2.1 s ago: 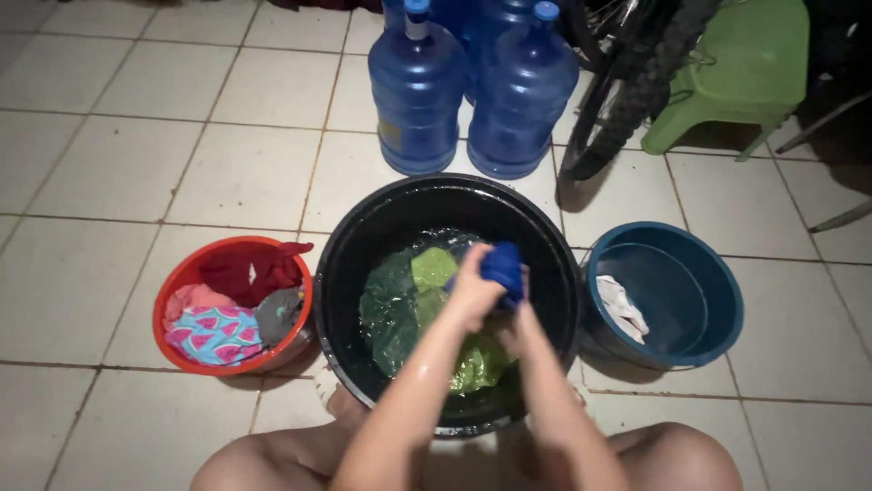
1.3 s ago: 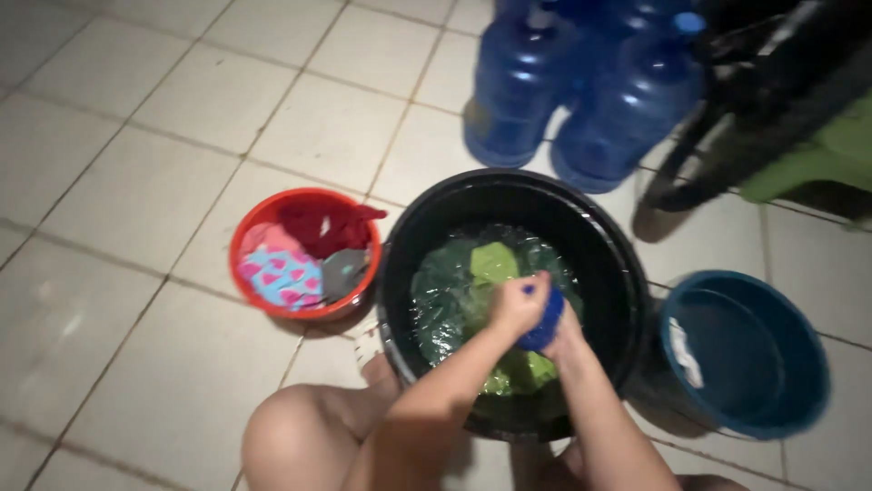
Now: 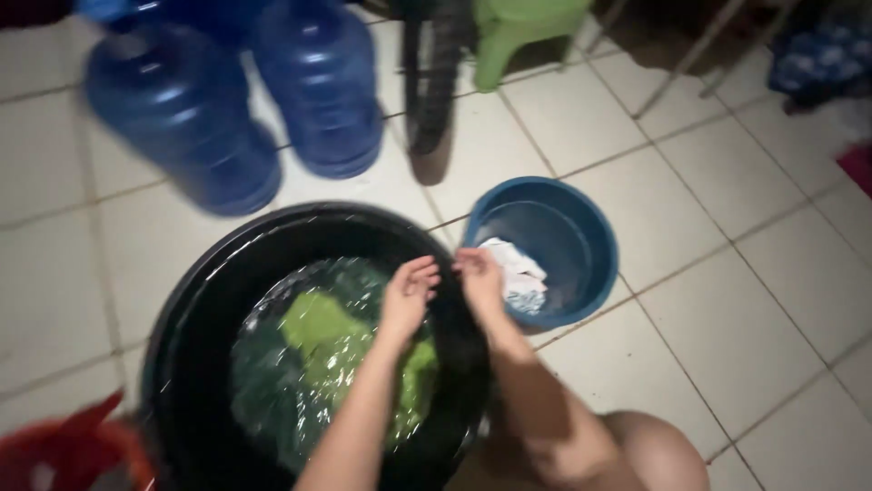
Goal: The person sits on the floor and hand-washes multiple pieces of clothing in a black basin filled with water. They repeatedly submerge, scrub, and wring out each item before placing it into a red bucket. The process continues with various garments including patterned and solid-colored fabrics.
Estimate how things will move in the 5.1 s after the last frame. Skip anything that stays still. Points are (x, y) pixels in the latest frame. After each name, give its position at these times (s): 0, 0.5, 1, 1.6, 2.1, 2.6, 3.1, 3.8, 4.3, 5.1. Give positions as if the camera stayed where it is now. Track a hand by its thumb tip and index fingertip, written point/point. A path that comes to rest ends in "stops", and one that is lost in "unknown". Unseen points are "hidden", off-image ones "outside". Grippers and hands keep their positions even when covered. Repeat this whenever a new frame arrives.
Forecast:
pale pink underwear: hidden (476, 304) (496, 313) (461, 260) (288, 341) (454, 328) (422, 356) (394, 388) (349, 416) (378, 368)
white printed underwear: (515, 265) (515, 265) (500, 286) (504, 230) (500, 230) (516, 200) (525, 266) stops
black-and-white striped underwear: (523, 297) hidden hidden (541, 300) (501, 322) (526, 280) (509, 286) stops
left hand: (423, 276)/(426, 263) (474, 232)/(478, 224) (438, 279)/(442, 271) (449, 262)/(448, 241) (275, 338)/(300, 332) (415, 304)/(429, 287) (375, 360)/(379, 342) (359, 393)/(346, 362) (391, 361)/(390, 353) (427, 393)/(393, 382)
right hand: (461, 261)/(457, 257) (487, 291)/(487, 292) (487, 289)/(489, 286) (514, 212)/(510, 204) (545, 224)/(521, 208) (542, 249)/(548, 222) (448, 325)/(448, 313) (428, 322)/(416, 324) (412, 357)/(408, 344) (325, 445)/(314, 425)

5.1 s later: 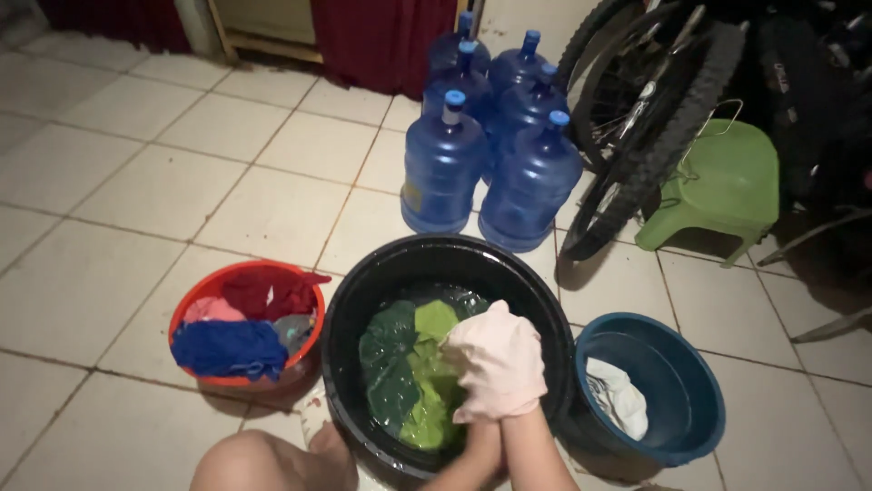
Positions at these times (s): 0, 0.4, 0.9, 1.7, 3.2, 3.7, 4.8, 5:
pale pink underwear: (497, 361) (499, 352) (490, 388) (439, 427) (466, 352) (505, 274) (495, 361) (497, 372)
left hand: (504, 430)/(484, 402) (499, 370)/(486, 355) (476, 356)/(490, 360) (447, 398)/(444, 392) (453, 411)/(453, 398) (517, 314)/(486, 263) (476, 330)/(485, 345) (475, 340)/(484, 355)
right hand: (477, 345)/(477, 330) (525, 339)/(528, 336) (526, 343)/(506, 347) (442, 428)/(443, 422) (483, 425)/(482, 408) (505, 290)/(502, 284) (500, 327)/(501, 336) (505, 345)/(499, 349)

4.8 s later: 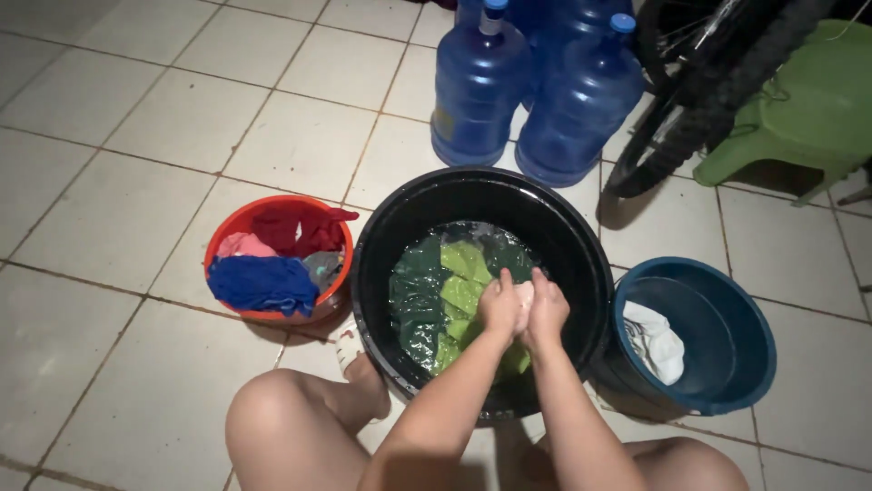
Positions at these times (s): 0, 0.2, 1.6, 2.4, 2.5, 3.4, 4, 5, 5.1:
pale pink underwear: (523, 306) (525, 315) (239, 226) stops
white printed underwear: (659, 341) (659, 341) (659, 341) (644, 344) (652, 350) (510, 313) (516, 326) (478, 322) (491, 314)
left hand: (506, 271)/(514, 287) (505, 280)/(513, 296) (549, 305)/(553, 294) (640, 332)/(648, 320) (627, 336)/(647, 311) (503, 279)/(504, 270) (489, 288)/(482, 271) (436, 270)/(441, 261) (435, 273)/(459, 274)
right hand: (533, 271)/(533, 280) (537, 288)/(529, 292) (541, 315)/(537, 310) (632, 377)/(638, 381) (661, 354)/(667, 351) (534, 293)/(535, 293) (574, 287)/(575, 280) (513, 329)/(503, 319) (536, 311)/(516, 299)

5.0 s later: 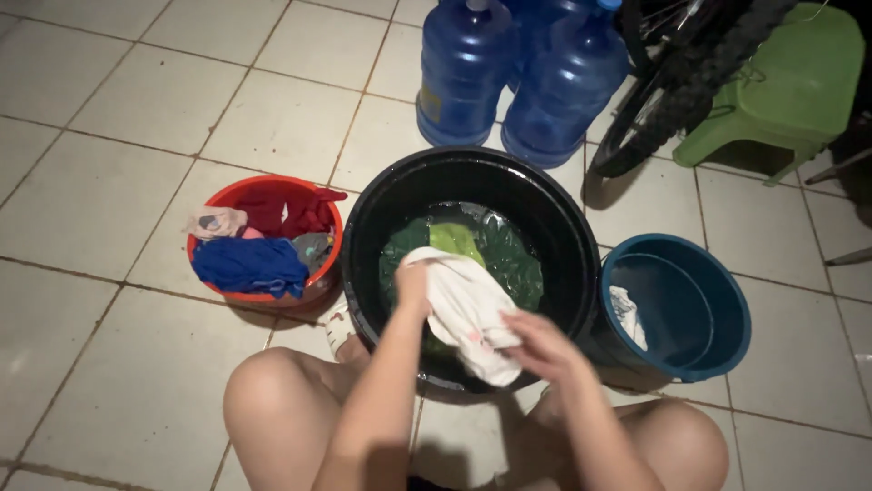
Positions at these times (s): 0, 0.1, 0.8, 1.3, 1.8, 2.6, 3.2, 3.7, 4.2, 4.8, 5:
white printed underwear: (467, 311) (481, 302) (506, 299) (465, 301) (463, 327) (482, 311) (476, 313) (505, 268) (444, 284) (452, 287) (459, 242)
left hand: (425, 261)/(430, 252) (424, 264)/(448, 264) (431, 272)/(459, 271) (436, 313)/(464, 316) (418, 292)/(447, 296) (429, 287)/(469, 301) (476, 306)/(493, 309) (416, 245)/(436, 255) (439, 307)/(420, 290) (428, 257)/(432, 258) (448, 225)/(445, 208)
right hand: (503, 317)/(492, 307) (527, 299)/(507, 288) (582, 277)/(554, 260) (501, 320)/(489, 323) (499, 297)/(483, 301) (547, 275)/(530, 280) (503, 316)/(506, 312) (604, 229)/(600, 240) (467, 307)/(481, 277) (474, 288)/(471, 291) (497, 254)/(495, 254)

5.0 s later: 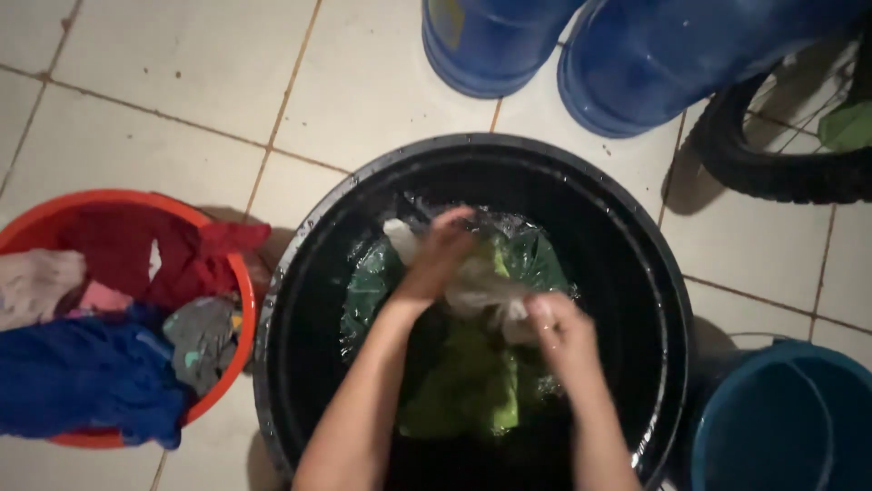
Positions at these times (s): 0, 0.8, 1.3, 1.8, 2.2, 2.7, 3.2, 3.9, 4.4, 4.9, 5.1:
white printed underwear: (480, 291) (490, 258) (473, 308) (579, 382) (555, 427) (498, 434) (415, 403) (204, 286) (114, 328) outside outside
left hand: (465, 255)/(464, 222) (480, 288)/(481, 257) (462, 345)/(458, 319) (501, 338)/(494, 303) (530, 421)/(521, 370) (475, 349)/(487, 356) (392, 332)/(405, 328) (226, 305)/(212, 294) (109, 340)/(96, 317) (149, 331)/(122, 326) (303, 330)/(280, 311)
right hand: (536, 311)/(533, 304) (512, 303)/(515, 270) (512, 330)/(504, 328) (653, 403)/(639, 372) (623, 395)/(580, 365) (512, 364)/(504, 365) (461, 367)/(426, 360) (402, 359)/(388, 344) (388, 369)/(374, 355) (360, 380)/(351, 357) (375, 371)/(364, 344)

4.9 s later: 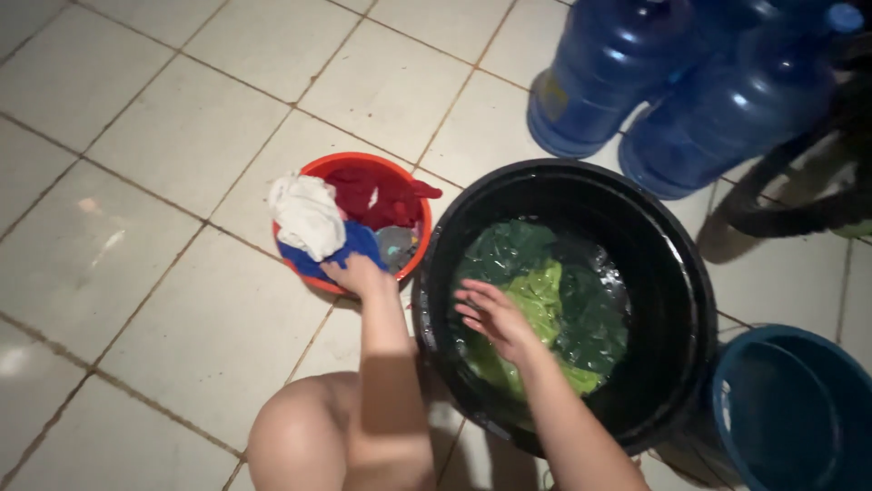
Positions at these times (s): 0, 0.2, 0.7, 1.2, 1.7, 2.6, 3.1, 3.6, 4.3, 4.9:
black-and-white striped underwear: (723, 405) (723, 405) (694, 392) (697, 383) (772, 322) (606, 325) (580, 372) (566, 362) (582, 337) (565, 357)
left hand: (343, 246)/(323, 244) (432, 265)/(419, 252) (681, 350)/(691, 338) (656, 350)/(669, 340) (723, 305)/(725, 295) (576, 287)/(587, 291) (589, 356)/(564, 300) (571, 332)/(555, 317) (518, 298)/(525, 293) (608, 350)/(612, 330)
right hand: (474, 294)/(465, 284) (484, 289)/(475, 276) (719, 364)/(716, 361) (669, 384)/(665, 382) (835, 319)/(827, 298) (627, 356)/(660, 331) (612, 337)/(612, 333) (604, 337)/(599, 334) (665, 347)/(656, 341) (586, 356)/(600, 332)

